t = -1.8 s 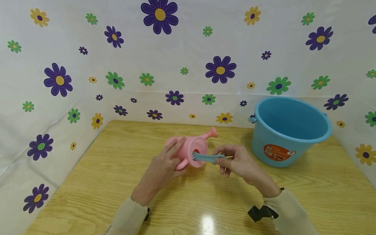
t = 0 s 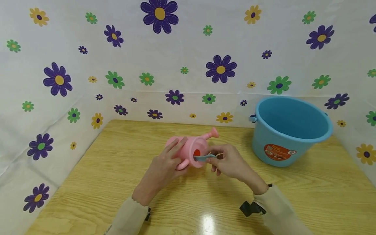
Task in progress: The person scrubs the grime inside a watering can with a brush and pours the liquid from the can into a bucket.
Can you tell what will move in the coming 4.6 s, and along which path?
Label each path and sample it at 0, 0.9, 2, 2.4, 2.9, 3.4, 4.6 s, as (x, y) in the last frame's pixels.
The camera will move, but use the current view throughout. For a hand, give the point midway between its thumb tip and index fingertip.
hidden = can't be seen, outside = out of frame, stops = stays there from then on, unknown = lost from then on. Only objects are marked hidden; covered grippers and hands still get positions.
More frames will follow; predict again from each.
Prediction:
right hand: (197, 156) (205, 156) (196, 156) (199, 157) (203, 157) (201, 156) (196, 159)

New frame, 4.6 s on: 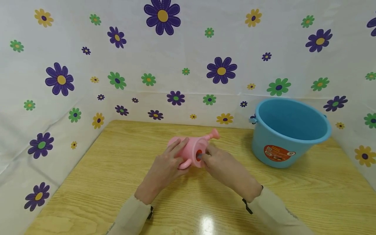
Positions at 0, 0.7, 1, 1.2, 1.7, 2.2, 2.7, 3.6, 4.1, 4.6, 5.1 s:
right hand: (196, 159) (206, 153) (208, 155) (207, 156) (203, 156) (202, 155) (204, 157) (206, 160) (202, 156) (200, 154) (204, 159)

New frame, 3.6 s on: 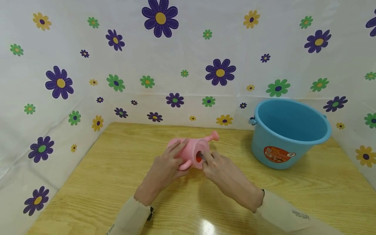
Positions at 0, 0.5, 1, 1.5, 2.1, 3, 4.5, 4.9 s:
right hand: (205, 163) (200, 159) (199, 157) (203, 162) (204, 163) (198, 159) (200, 161) (196, 159)

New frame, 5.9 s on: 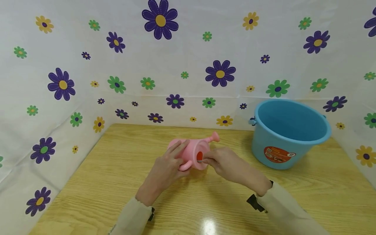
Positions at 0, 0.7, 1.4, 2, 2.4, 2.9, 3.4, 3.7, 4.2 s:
right hand: (197, 159) (202, 156) (197, 158) (203, 158) (205, 158) (199, 158) (195, 158) (197, 158) (202, 159)

